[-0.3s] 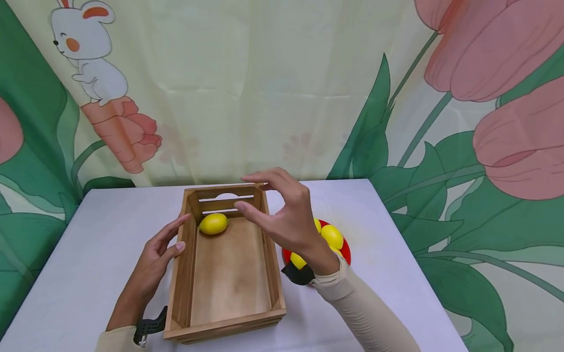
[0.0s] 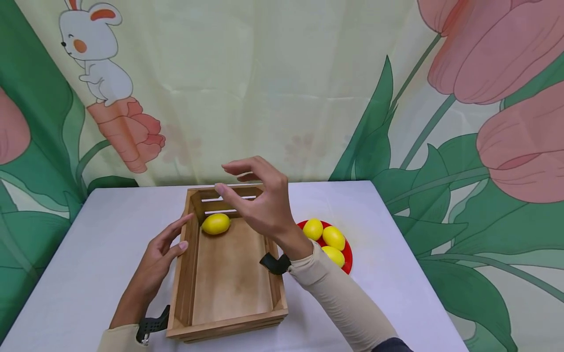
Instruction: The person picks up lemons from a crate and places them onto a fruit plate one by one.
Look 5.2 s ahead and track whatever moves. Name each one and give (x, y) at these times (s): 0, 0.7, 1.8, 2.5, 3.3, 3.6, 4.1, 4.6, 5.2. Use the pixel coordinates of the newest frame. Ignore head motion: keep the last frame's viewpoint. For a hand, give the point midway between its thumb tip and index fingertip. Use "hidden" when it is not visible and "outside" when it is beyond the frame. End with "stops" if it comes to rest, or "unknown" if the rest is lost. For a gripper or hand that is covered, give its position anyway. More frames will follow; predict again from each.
yellow lemon: (216, 224) (216, 224) (216, 224) (213, 225) (215, 236) (219, 249) (224, 265) (216, 281) (207, 277)
right hand: (223, 179) (219, 165) (207, 213) (213, 227) (215, 234) (217, 249) (220, 268) (213, 282) (203, 275)

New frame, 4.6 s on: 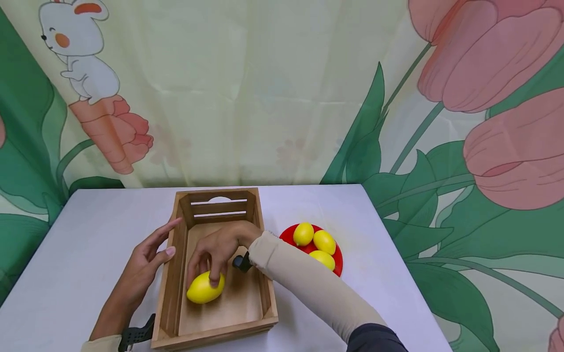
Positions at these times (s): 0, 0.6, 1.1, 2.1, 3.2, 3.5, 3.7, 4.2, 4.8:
yellow lemon: (205, 287) (196, 284) (200, 274) (275, 254) (307, 234) (305, 234) (305, 234) (306, 242) (307, 243)
right hand: (202, 289) (192, 282) (198, 268) (279, 250) (312, 233) (309, 233) (307, 234) (309, 244) (310, 245)

